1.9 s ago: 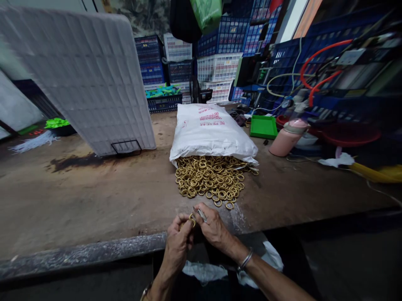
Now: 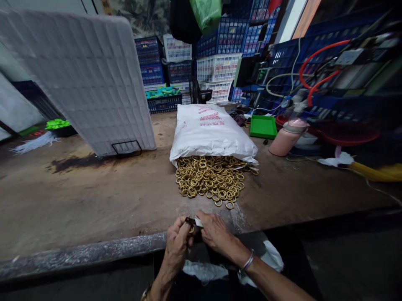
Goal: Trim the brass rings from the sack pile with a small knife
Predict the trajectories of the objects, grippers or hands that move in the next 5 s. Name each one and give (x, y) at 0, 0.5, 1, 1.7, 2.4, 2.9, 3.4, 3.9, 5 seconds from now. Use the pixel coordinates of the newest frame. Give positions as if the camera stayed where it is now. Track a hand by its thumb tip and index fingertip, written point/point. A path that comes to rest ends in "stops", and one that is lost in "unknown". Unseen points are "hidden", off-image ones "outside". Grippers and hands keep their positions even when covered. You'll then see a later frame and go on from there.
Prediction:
small knife with white handle: (196, 222) (194, 200) (192, 197) (212, 208) (211, 207) (210, 207) (209, 210) (200, 221) (199, 199)
brass ring: hidden hidden hidden (202, 208) (199, 216) (199, 217) (197, 220) (193, 224) (183, 230)
left hand: (190, 220)/(192, 229) (221, 259)/(219, 269) (219, 246)/(221, 249) (199, 218)/(196, 212) (201, 215)/(200, 219) (201, 217)/(201, 224) (197, 219)/(197, 226) (195, 217)/(195, 223) (186, 214)/(186, 216)
right hand: (206, 228)/(199, 223) (200, 205)/(195, 195) (198, 201)/(195, 196) (204, 208)/(205, 214) (201, 210)/(204, 218) (200, 213)/(202, 218) (201, 212)/(201, 219) (209, 229)/(199, 222) (201, 204)/(198, 203)

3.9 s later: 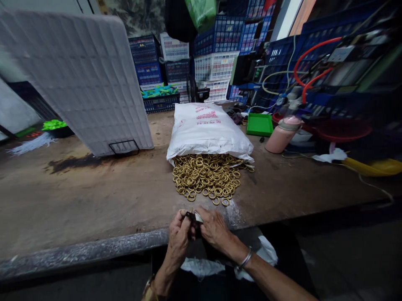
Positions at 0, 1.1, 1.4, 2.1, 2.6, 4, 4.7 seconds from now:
small knife with white handle: (196, 217) (196, 196) (201, 203) (200, 208) (202, 206) (191, 194) (198, 206)
brass ring: (189, 221) (178, 226) hidden hidden hidden hidden hidden
brass ring: hidden (192, 201) (191, 212) (190, 214) (191, 216) (179, 233) hidden
left hand: (191, 214)/(191, 220) (181, 211)/(182, 213) (190, 214)/(192, 208) (192, 217)/(192, 219) (188, 215)/(190, 224) (180, 213)/(184, 215) unknown
right hand: (204, 225)/(195, 219) (197, 201)/(195, 201) (194, 211)/(196, 214) (194, 211)/(197, 217) (195, 209)/(196, 218) (196, 198)/(195, 192) (192, 207)/(194, 211)

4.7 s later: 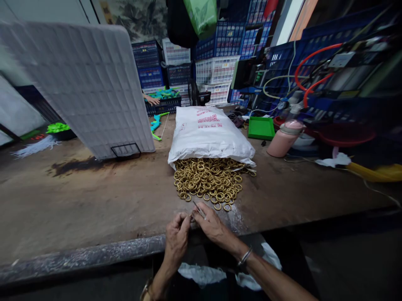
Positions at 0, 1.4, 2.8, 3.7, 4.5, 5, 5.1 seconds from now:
small knife with white handle: (200, 211) (205, 211) (202, 201) (203, 218) (229, 208) (223, 207) (224, 209)
brass ring: (191, 218) (198, 231) hidden hidden hidden hidden hidden
brass ring: hidden hidden (192, 205) (194, 222) (198, 227) hidden hidden
right hand: (193, 212)/(195, 217) (214, 219)/(208, 213) (193, 202)/(196, 211) (199, 218)/(200, 225) (232, 210)/(230, 203) (225, 210)/(222, 207) (219, 210)/(218, 211)

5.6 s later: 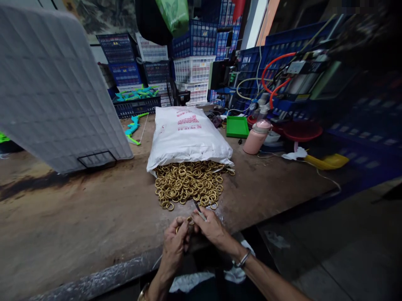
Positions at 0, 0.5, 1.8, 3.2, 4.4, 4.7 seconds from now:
small knife with white handle: (201, 213) (200, 213) (194, 201) (188, 209) (187, 214) (186, 212)
left hand: (189, 220)/(188, 225) (189, 220)/(190, 228) (172, 229)/(176, 230) (176, 225)/(179, 220) (178, 222)/(178, 228) (176, 219)/(178, 227)
right hand: (192, 214)/(195, 223) (194, 214)/(196, 222) (200, 204)/(198, 200) (180, 219)/(184, 221) (178, 215)/(180, 225) (178, 213)/(180, 225)

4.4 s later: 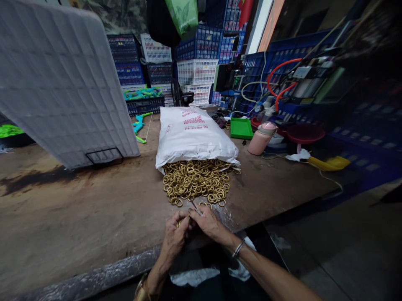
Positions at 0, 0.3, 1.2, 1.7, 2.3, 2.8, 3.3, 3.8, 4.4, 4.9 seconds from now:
small knife with white handle: (198, 210) (197, 207) (193, 208) (190, 211) (189, 213) (187, 212) (186, 219) (185, 221) (190, 222) (195, 225)
brass ring: hidden hidden hidden (182, 220) (177, 225) (179, 228) (177, 227) (175, 229) (180, 231) (186, 231)
left hand: (191, 216)/(190, 223) (188, 214)/(190, 221) (186, 220)/(186, 229) (176, 218)/(181, 226) (175, 219)/(176, 222) (177, 222)/(178, 224) (176, 223)/(177, 224) (175, 223)/(174, 227) (178, 226)/(178, 228) (188, 223)/(186, 226)
right hand: (190, 210)/(191, 220) (190, 208)/(192, 220) (201, 215)/(196, 212) (182, 217)/(183, 229) (181, 215)/(184, 221) (180, 214)/(183, 222) (185, 220)/(186, 227) (193, 226)/(188, 223) (197, 230)/(189, 227) (202, 231)/(195, 227)

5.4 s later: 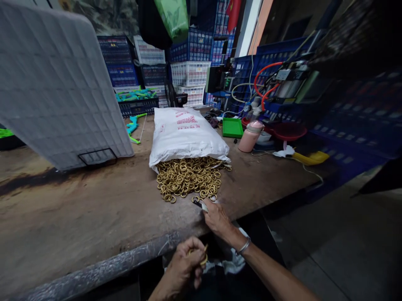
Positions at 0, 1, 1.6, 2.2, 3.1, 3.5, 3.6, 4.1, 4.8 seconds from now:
small knife with white handle: (202, 206) (200, 203) (207, 213) (207, 213) (202, 211) (198, 205) (198, 206) (200, 208) (204, 212)
brass ring: hidden hidden (200, 222) (198, 222) (203, 229) (193, 227) (190, 233) hidden hidden
brass ring: hidden hidden (204, 202) (204, 202) (204, 202) hidden hidden hidden (197, 217)
left hand: (205, 249)/(203, 253) (203, 233)/(200, 227) (198, 223)/(200, 224) (201, 221)/(201, 230) (203, 229)/(207, 237) (193, 224)/(193, 221) (191, 223)/(192, 224) (193, 218)/(192, 220) (197, 214)/(196, 224)
right hand: (209, 212)/(203, 208) (204, 208)/(199, 206) (202, 215)/(203, 224) (200, 214)/(201, 224) (210, 216)/(203, 211) (207, 208)/(202, 203) (207, 211)/(202, 205) (204, 210)/(203, 205) (200, 215)/(199, 217)

